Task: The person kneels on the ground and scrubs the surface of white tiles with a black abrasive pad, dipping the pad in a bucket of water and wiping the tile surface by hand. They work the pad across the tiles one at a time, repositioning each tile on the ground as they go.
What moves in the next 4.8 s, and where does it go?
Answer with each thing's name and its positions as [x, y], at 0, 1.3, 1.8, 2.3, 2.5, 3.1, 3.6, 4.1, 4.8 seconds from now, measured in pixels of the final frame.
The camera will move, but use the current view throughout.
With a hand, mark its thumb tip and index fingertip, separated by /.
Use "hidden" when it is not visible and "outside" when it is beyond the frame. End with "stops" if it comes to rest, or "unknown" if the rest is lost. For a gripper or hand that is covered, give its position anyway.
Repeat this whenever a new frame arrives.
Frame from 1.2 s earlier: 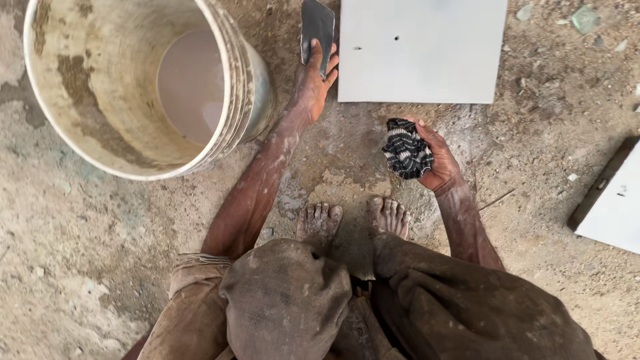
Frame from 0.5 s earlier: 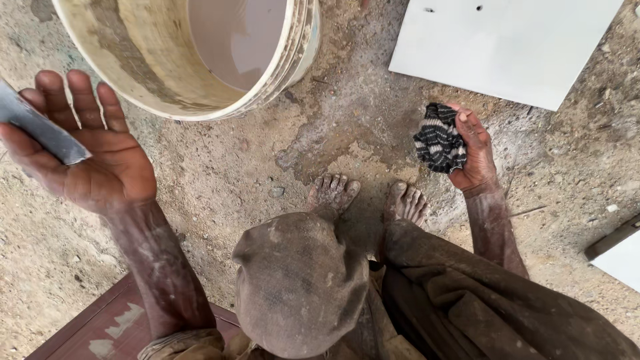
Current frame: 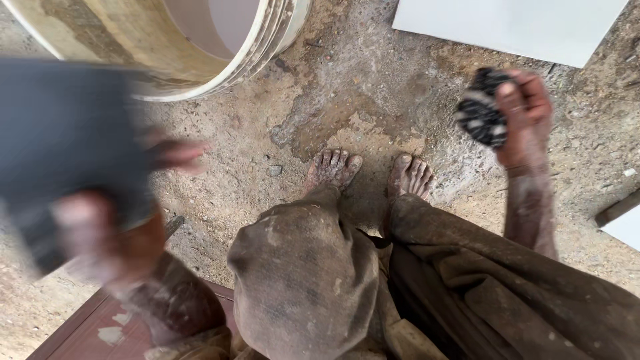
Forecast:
black abrasive pad: [65, 140] [337, 48] [371, 73] outside [413, 12] outside outside outside hidden
black and white striped rag: [484, 108] [506, 113] [510, 75] [514, 73] stops
white tile with a small hole: [505, 22] [497, 19] [479, 5] outside stops
left hand: [78, 205]/[111, 141] [367, 66]/[335, 42] [410, 65]/[369, 52] [425, 8]/outside [429, 14]/outside [421, 3]/outside outside outside outside
right hand: [511, 81]/[512, 78] [519, 85]/[525, 83] [530, 54]/[531, 54] [539, 45]/[539, 50] [542, 48]/[540, 50] [550, 49]/[547, 51] [548, 52]/[542, 51] [545, 50]/[540, 51] [546, 48]/[545, 48]

